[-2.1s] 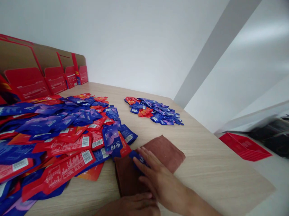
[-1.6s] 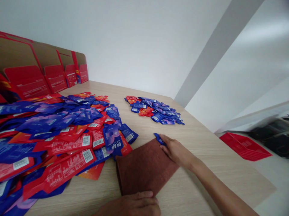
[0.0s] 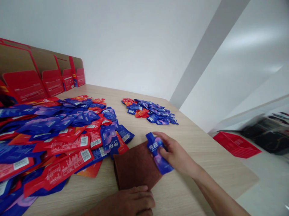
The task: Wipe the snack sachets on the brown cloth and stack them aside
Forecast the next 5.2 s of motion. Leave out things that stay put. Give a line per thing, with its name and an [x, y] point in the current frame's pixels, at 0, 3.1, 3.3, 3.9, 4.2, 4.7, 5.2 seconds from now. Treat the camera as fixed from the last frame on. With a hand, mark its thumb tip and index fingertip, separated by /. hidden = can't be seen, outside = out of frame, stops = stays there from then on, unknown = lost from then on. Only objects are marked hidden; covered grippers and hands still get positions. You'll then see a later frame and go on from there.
blue snack sachet: [159, 154] [122, 132] stops
blue snack sachet: hidden [147, 155] [155, 144] [161, 137] [150, 157] [145, 158] [157, 138]
left hand: outside [148, 215]/[155, 208] outside/[153, 210] [152, 215]/outside outside [152, 215]/[157, 208] [153, 214]/[157, 202]
right hand: [160, 147]/[152, 133] [142, 168]/[137, 150] [150, 152]/[149, 137] [165, 140]/[159, 135] [154, 150]/[152, 144] [143, 171]/[138, 154] [158, 143]/[155, 146]

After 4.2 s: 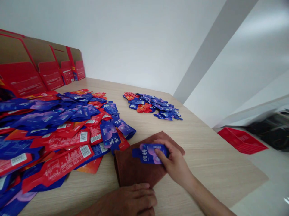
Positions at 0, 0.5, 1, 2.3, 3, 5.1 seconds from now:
blue snack sachet: [152, 154] [147, 154] [160, 134] [166, 135] [148, 154] [113, 109]
left hand: [154, 215]/outside [153, 212]/[159, 206] [155, 213]/[159, 200] [140, 200]/[141, 193] [138, 203]/[138, 200] unknown
right hand: [157, 147]/[154, 140] [144, 168]/[140, 150] [161, 139]/[157, 142] [164, 138]/[166, 135] [147, 150]/[151, 152] [137, 103]/[135, 101]

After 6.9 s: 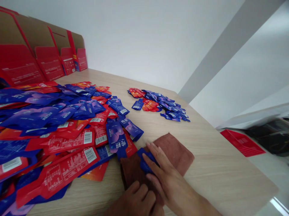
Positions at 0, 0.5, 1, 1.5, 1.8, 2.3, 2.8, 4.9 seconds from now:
blue snack sachet: [149, 163] [167, 134] [174, 148] [153, 153] [162, 140] [172, 142] [156, 154] hidden
left hand: [156, 196]/[153, 210] [155, 197]/[150, 210] [155, 195]/[151, 211] [156, 197]/[151, 211] [155, 197]/[151, 210] [155, 197]/[151, 211] [155, 196]/[151, 211] [157, 196]/[146, 203]
right hand: [151, 173]/[140, 157] [166, 137]/[167, 128] [170, 149]/[166, 135] [154, 166]/[149, 146] [163, 149]/[158, 136] [177, 144]/[167, 127] [157, 164]/[150, 147] [150, 111]/[150, 100]

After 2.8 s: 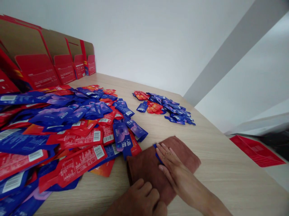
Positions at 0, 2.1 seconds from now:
left hand: [159, 196]/[154, 209] [161, 197]/[150, 202]
right hand: [161, 164]/[154, 148] [155, 113]/[154, 102]

